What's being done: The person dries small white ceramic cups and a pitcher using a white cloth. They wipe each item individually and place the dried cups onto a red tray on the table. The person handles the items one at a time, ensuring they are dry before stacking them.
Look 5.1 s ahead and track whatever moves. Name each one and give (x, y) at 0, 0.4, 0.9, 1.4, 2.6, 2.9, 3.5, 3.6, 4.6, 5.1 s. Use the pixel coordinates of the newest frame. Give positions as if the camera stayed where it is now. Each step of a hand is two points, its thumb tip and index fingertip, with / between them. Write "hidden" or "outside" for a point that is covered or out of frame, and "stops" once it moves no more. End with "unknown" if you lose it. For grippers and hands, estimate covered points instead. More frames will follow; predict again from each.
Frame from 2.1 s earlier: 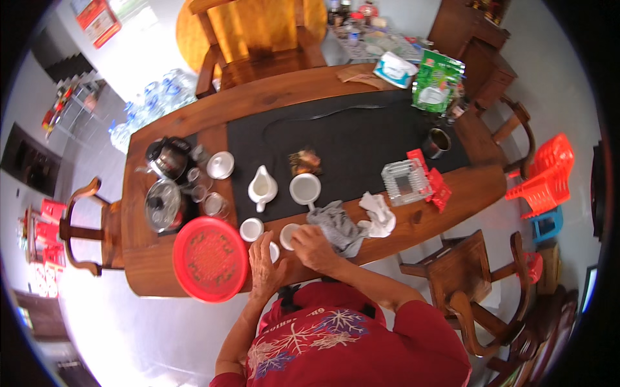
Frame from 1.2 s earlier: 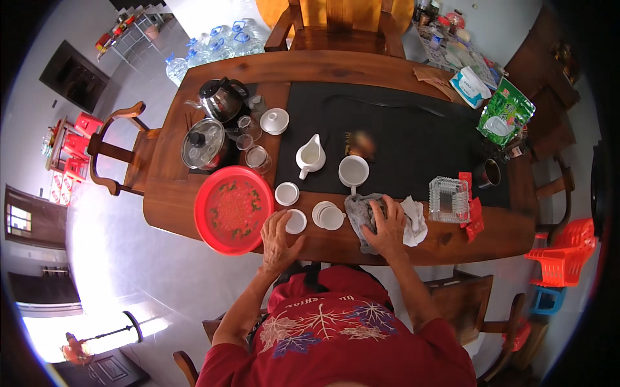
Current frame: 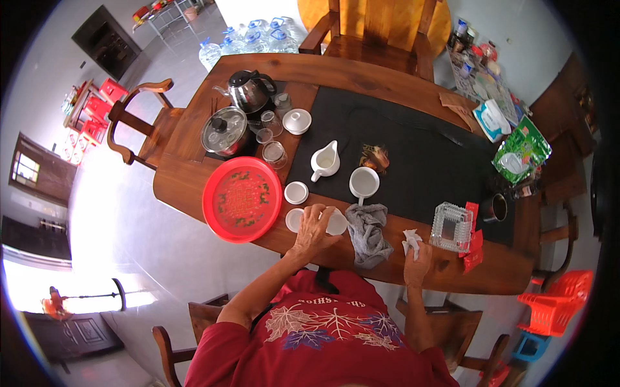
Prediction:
white cloth: (413, 243) (363, 216) (325, 192) (297, 203) (202, 218) (208, 181) (225, 233) (227, 184) (212, 179) (225, 235)
small white ceramic cup: (335, 223) (336, 221) (327, 207) (299, 211) (234, 242) (223, 247) stops
left hand: (337, 235)/(333, 207) (340, 231)/(336, 206) (332, 220)/(326, 191) (296, 213)/(297, 195) (223, 232)/(229, 234) stops
right hand: (410, 251)/(416, 241) (364, 223)/(371, 210) (331, 200)/(335, 198) (309, 209)/(306, 201) (222, 227)/(215, 220) (227, 188)/(223, 177) (243, 233)/(237, 231) (248, 192)/(244, 178) (232, 186)/(230, 175) (239, 242)/(241, 237)

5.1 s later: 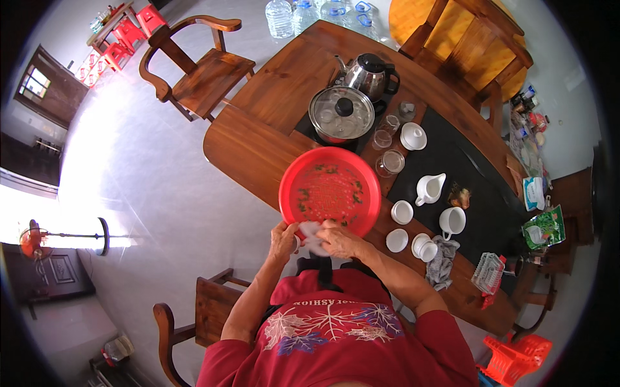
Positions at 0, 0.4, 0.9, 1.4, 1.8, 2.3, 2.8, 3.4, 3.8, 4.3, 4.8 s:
white cloth: (312, 236) (301, 182) (342, 187) (322, 230) (346, 228) (376, 237) (407, 220) (414, 228) (423, 204) (415, 212) (420, 198)
round red tray: (329, 193) (333, 201) (318, 200) (319, 188) stops
small white ceramic cup: (294, 244) (291, 243) (282, 244) (285, 234) (280, 225) hidden hidden hidden (416, 224) (413, 210) (403, 202)
left hand: (297, 222)/(299, 225) (289, 218)/(294, 225) (283, 221)/(284, 223) (283, 211)/(283, 217) (270, 217)/(279, 213) (368, 216)/(374, 213) (398, 212)/(397, 208) (402, 221)/(405, 218) (414, 224)/(415, 221) (409, 221)/(410, 219) (399, 212)/(399, 211)
right hand: (317, 244)/(316, 237) (305, 195)/(306, 180) (348, 199)/(348, 182) (332, 236)/(326, 227) (352, 223)/(344, 211) (374, 248)/(375, 236) (409, 227)/(408, 207) (414, 220)/(406, 215) (424, 186)/(416, 178) (424, 195)/(406, 187) (421, 213)/(422, 191)

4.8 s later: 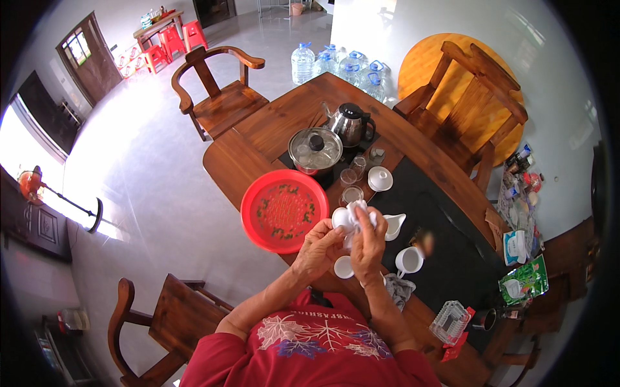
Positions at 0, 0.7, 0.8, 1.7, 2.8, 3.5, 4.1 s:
white cloth: (357, 217) (361, 240) (357, 236) (336, 241) (334, 262) (345, 235) (334, 269)
small white ceramic cup: (342, 219) (347, 228) (344, 228) (329, 234) (325, 236) (334, 244) (327, 240)
left hand: (337, 227)/(338, 227) (339, 231)/(345, 227) (339, 226)/(346, 220) (320, 221)/(336, 226) (314, 218)/(328, 228) (320, 225)/(336, 229) (320, 225)/(330, 234)
right hand: (359, 231)/(359, 210) (362, 228)/(356, 215) (360, 230)/(357, 219) (332, 259)/(328, 235) (336, 263)/(325, 247) (343, 242)/(342, 227) (336, 263)/(331, 251)

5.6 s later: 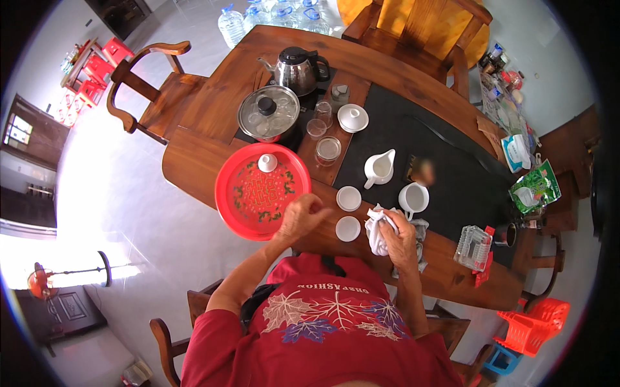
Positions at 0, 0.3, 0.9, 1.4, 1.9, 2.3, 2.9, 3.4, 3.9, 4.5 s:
white cloth: (379, 231) (387, 232) (394, 236) (389, 221) (366, 182) (363, 187) (351, 179) (351, 190) (370, 193) (353, 207)
small white ceramic cup: (349, 198) (349, 198) (350, 197) (355, 187) (355, 197) (349, 200) (342, 194) (336, 177) (346, 194) (337, 204)
left hand: (327, 210)/(317, 203) (347, 228)/(335, 216) (347, 209)/(346, 206) (348, 191)/(351, 189) (345, 200)/(353, 194) (338, 200)/(346, 198) (342, 199)/(348, 192) (325, 186)/(339, 178) (330, 196)/(341, 186) (316, 191)/(339, 189)
right hand: (382, 223)/(379, 213) (390, 225)/(386, 216) (397, 230)/(395, 219) (392, 213)/(392, 201) (365, 181)/(363, 168) (365, 180)/(362, 165) (345, 197)/(344, 182) (341, 203)/(342, 183) (370, 178)/(356, 175) (352, 228)/(339, 212)

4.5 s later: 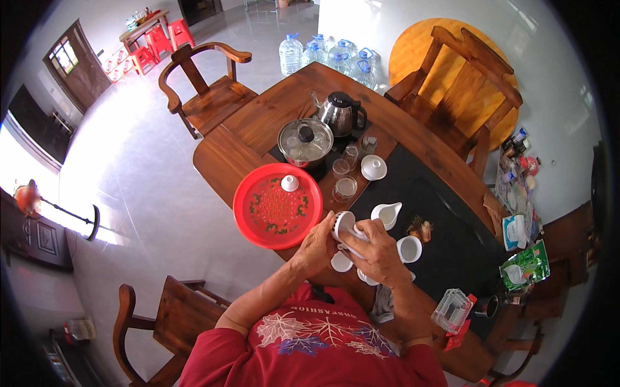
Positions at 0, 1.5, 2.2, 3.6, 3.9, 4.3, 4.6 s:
white cloth: (355, 233) (353, 241) (339, 245) (350, 251) (357, 247) (372, 256) (377, 264)
small white ceramic cup: (343, 225) (343, 236) (340, 211) (290, 182) stops
left hand: (328, 213)/(347, 218) (358, 253)/(354, 223) (342, 212)/(347, 199) (297, 192)/(285, 175) (297, 192)/(284, 173) (336, 229)/(333, 220) (343, 238)/(332, 235)
right hand: (349, 252)/(342, 233) (352, 235)/(351, 223) (344, 243)/(347, 222) (352, 249)/(353, 236) (357, 246)/(359, 232) (377, 250)/(383, 238) (380, 261)/(384, 250)

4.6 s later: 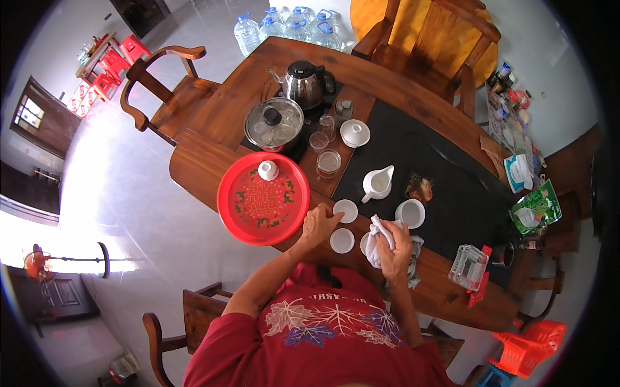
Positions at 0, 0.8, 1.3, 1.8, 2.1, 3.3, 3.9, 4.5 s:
white cloth: (378, 240) (342, 227) (333, 230) (361, 197) (345, 185) (348, 207) (366, 224) (365, 216)
small white ceramic cup: (345, 211) (335, 222) (338, 215) (342, 207) (331, 189) (341, 193) (345, 204) (331, 214)
left hand: (339, 215)/(327, 213) (336, 208)/(342, 203) (333, 208)/(338, 201) (336, 196)/(346, 191) (326, 190)/(335, 184) (331, 203)/(345, 197) (329, 197)/(337, 189) (313, 196)/(337, 195)
right hand: (380, 236)/(383, 224) (340, 232)/(342, 211) (335, 235)/(327, 217) (354, 184)/(345, 176) (344, 173)/(341, 159) (344, 215)/(341, 197) (361, 210)/(357, 203) (363, 220)/(360, 203)

